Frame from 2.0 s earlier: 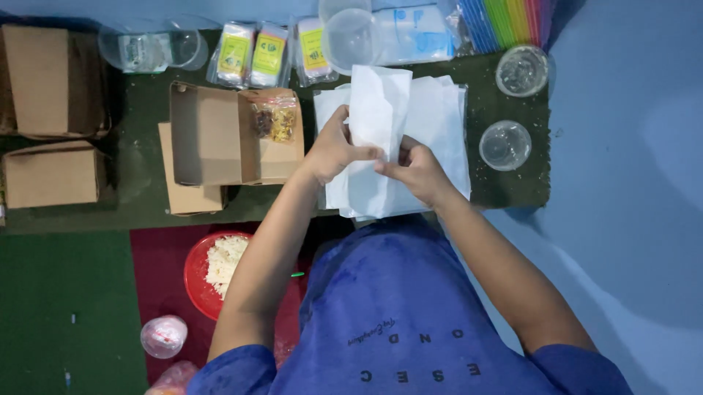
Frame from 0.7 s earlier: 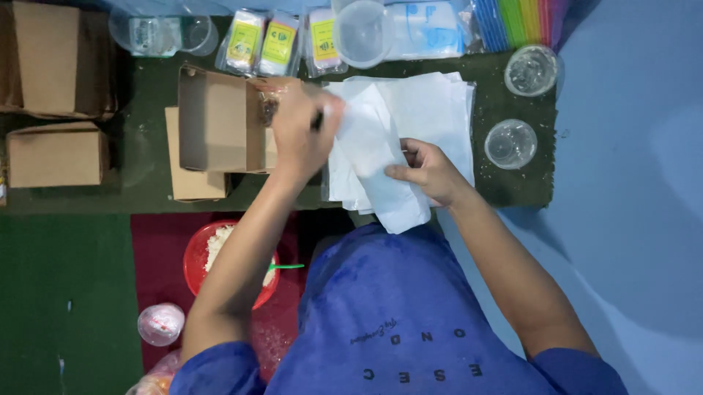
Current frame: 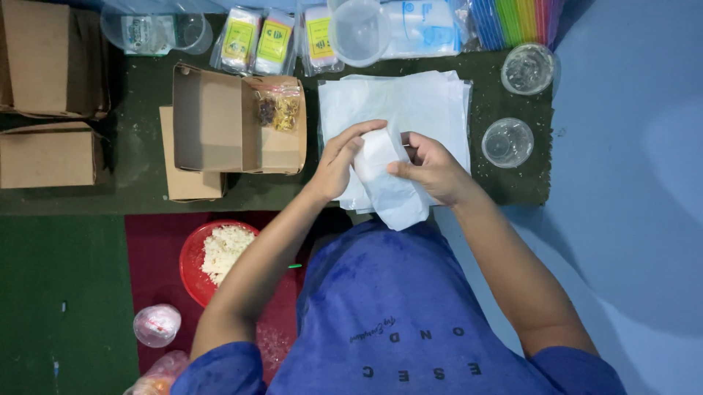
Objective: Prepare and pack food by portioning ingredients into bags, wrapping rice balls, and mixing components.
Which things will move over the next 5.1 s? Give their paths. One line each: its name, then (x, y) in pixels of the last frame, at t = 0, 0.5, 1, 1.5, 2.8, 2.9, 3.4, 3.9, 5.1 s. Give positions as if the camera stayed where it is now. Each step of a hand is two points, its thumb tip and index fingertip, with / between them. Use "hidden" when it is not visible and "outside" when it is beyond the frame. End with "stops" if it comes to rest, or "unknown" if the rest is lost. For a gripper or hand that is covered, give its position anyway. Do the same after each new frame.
white paper-wrapped rice ball: (384, 170) (379, 160) (378, 156) (380, 152) (419, 108) (418, 109) (398, 123) (384, 132) (279, 137)
left hand: (360, 138)/(381, 123) (385, 152)/(374, 139) (394, 153)/(386, 133) (394, 159)/(384, 134) (366, 138)/(370, 127) (376, 125)/(378, 115) (390, 122)/(391, 127) (385, 136)/(374, 134) (280, 132)/(265, 125)
right hand: (388, 166)/(385, 145) (383, 152)/(400, 134) (392, 129)/(392, 128) (393, 126)/(398, 131) (447, 104)/(459, 107) (438, 109)/(450, 108) (407, 128)/(416, 126) (384, 143)/(393, 128) (359, 164)/(367, 139)

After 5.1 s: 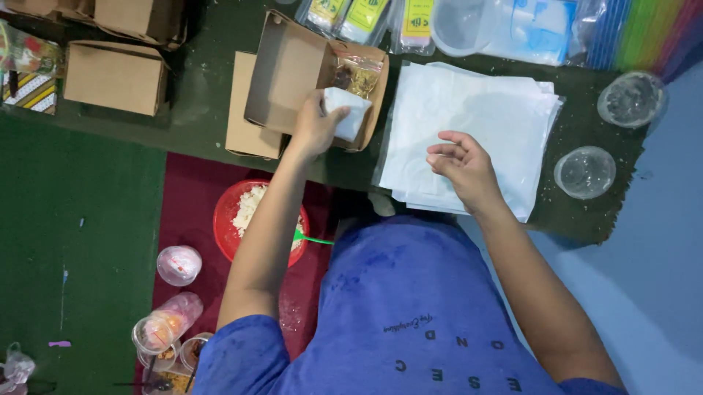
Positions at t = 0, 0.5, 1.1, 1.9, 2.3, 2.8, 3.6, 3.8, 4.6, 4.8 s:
brown cardboard food box: (316, 82) (316, 82) (316, 82) (324, 87) (340, 89) (345, 89) (346, 87) (347, 83) (251, 79) (248, 85)
left hand: (350, 108)/(334, 96) (347, 109)/(326, 99) (353, 123)/(338, 102) (282, 131)/(273, 109) (342, 147)/(354, 136) (356, 149)/(360, 142) (376, 134)/(368, 101) (371, 130)/(350, 96) (275, 127)/(249, 94) (275, 133)/(248, 96)
right hand: (428, 160)/(441, 137) (426, 159)/(438, 137) (393, 159)/(401, 117) (376, 167)/(369, 129) (379, 169)/(374, 130) (380, 169)/(372, 129) (379, 162)/(381, 122) stops

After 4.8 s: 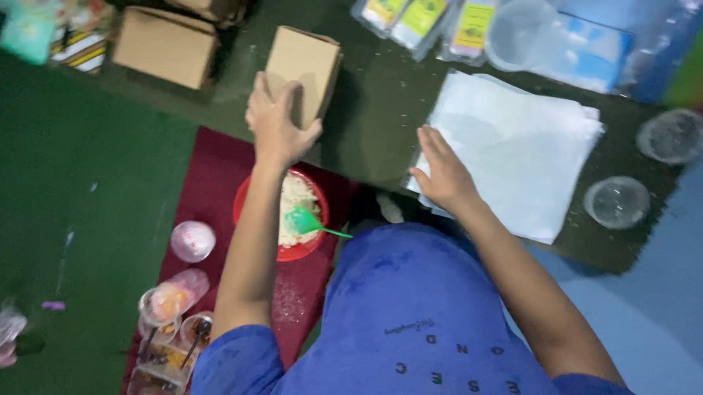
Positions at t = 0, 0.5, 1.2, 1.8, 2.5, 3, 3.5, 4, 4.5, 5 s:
brown cardboard food box: (209, 8) (209, 8) (209, 8) outside outside (403, 116) (382, 114) (373, 111) stops
left hand: (319, 126)/(299, 86) (439, 175)/(432, 148) (423, 158)/(417, 158) (231, 2)/outside (222, 29)/outside (410, 168)/(377, 141) (291, 136)/(329, 132) (330, 146)/(333, 147) (413, 195)/(414, 186) (416, 170)/(418, 163)
right hand: (412, 169)/(420, 130) (502, 191)/(544, 167) (505, 177)/(510, 171) (409, 133)/(412, 109) (416, 152)/(420, 128) (419, 179)/(430, 143) (412, 182)/(419, 145) (413, 184)/(420, 146) (563, 194)/(631, 185) (591, 195)/(670, 185)

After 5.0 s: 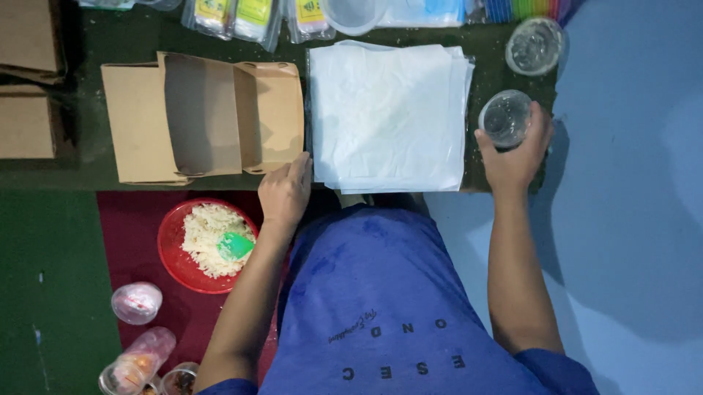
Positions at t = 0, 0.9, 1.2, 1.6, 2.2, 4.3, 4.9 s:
small clear plastic cup: (507, 118) (328, 199) (281, 240) (219, 283) (190, 342) (225, 348) (215, 344)
left hand: (306, 163)/(305, 156) (344, 223)/(294, 210) (305, 254)/(253, 254) (249, 293)/(196, 302) (211, 382)/(212, 381) unknown
right hand: (476, 130)/(533, 99) (335, 243)/(307, 189) (302, 281)/(255, 243) (236, 317)/(185, 292) (216, 361)/(156, 351) (242, 358)/(208, 350) (248, 342)/(214, 327)

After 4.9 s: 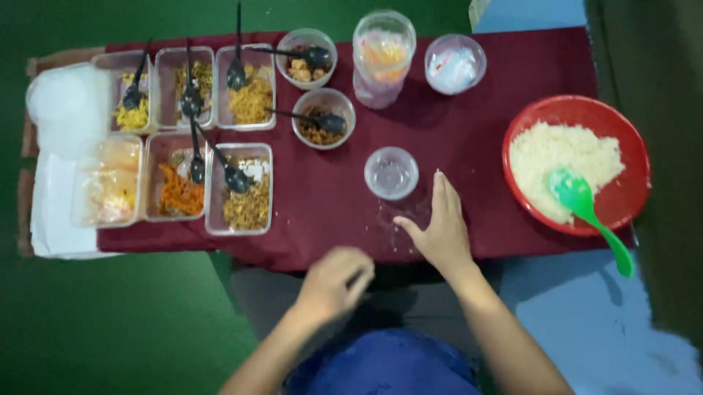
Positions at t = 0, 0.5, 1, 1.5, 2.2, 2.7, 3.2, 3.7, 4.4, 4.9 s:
small clear plastic cup: (391, 173) (391, 173) (391, 173) (393, 175) (357, 189) (357, 189) (357, 189) (357, 189) (357, 189) (360, 198)
red bowl of rice: (576, 163) (576, 163) (571, 161) (504, 171) (485, 170) (494, 173) (493, 171) (494, 171) (504, 164) (504, 164)
green plastic rice scoop: (578, 197) (578, 197) (578, 197) (578, 197) (578, 197) (520, 164) (496, 138) (484, 153) (453, 180) (370, 189)
left hand: (371, 270)/(370, 266) (385, 282)/(371, 233) (377, 261)/(360, 225) (408, 215)/(387, 149) (404, 232)/(384, 201) (452, 228)/(422, 171) (454, 223)/(420, 163) (457, 223)/(421, 160) (374, 228)/(327, 182) (375, 229)/(340, 168)
right hand: (396, 222)/(437, 176) (434, 242)/(461, 215) (553, 198)/(549, 201) (511, 221)/(513, 216) (540, 239)/(543, 257) (545, 189)/(553, 192) (527, 162)/(525, 149) (509, 165)/(504, 164) (483, 197)/(478, 193) (398, 210)/(393, 201)

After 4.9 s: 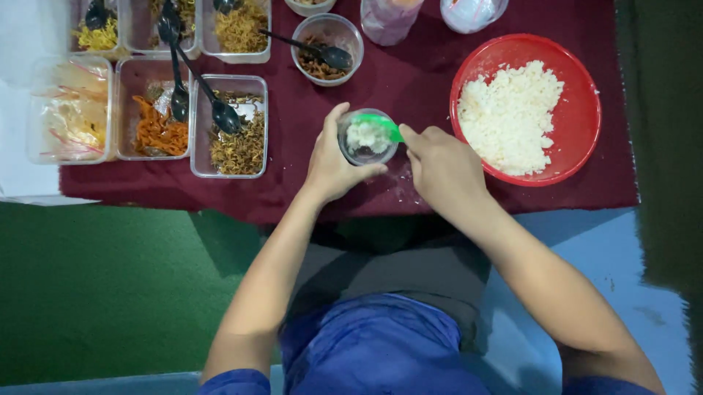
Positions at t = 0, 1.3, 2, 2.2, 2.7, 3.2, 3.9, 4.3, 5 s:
small clear plastic cup: (368, 137) (376, 153) (382, 152) (383, 152) (382, 151) (384, 151) (379, 150) stops
green plastic rice scoop: (379, 128) (395, 149) (470, 124) (526, 100) (495, 90) (510, 97) (400, 125) (398, 149) (388, 153)
left hand: (383, 172)/(346, 102) (384, 195)/(363, 110) (387, 195)/(366, 111) (386, 196)/(370, 115) (385, 194)/(373, 118) (389, 192)/(369, 110) (385, 191)/(361, 105) stops
right hand: (412, 150)/(405, 140) (421, 160)/(427, 176) (494, 157)/(495, 153) (536, 136)/(541, 132) (503, 125)/(506, 128) (523, 123)/(524, 118) (439, 151)/(431, 143) (425, 171)/(434, 174) (428, 172)/(429, 185)

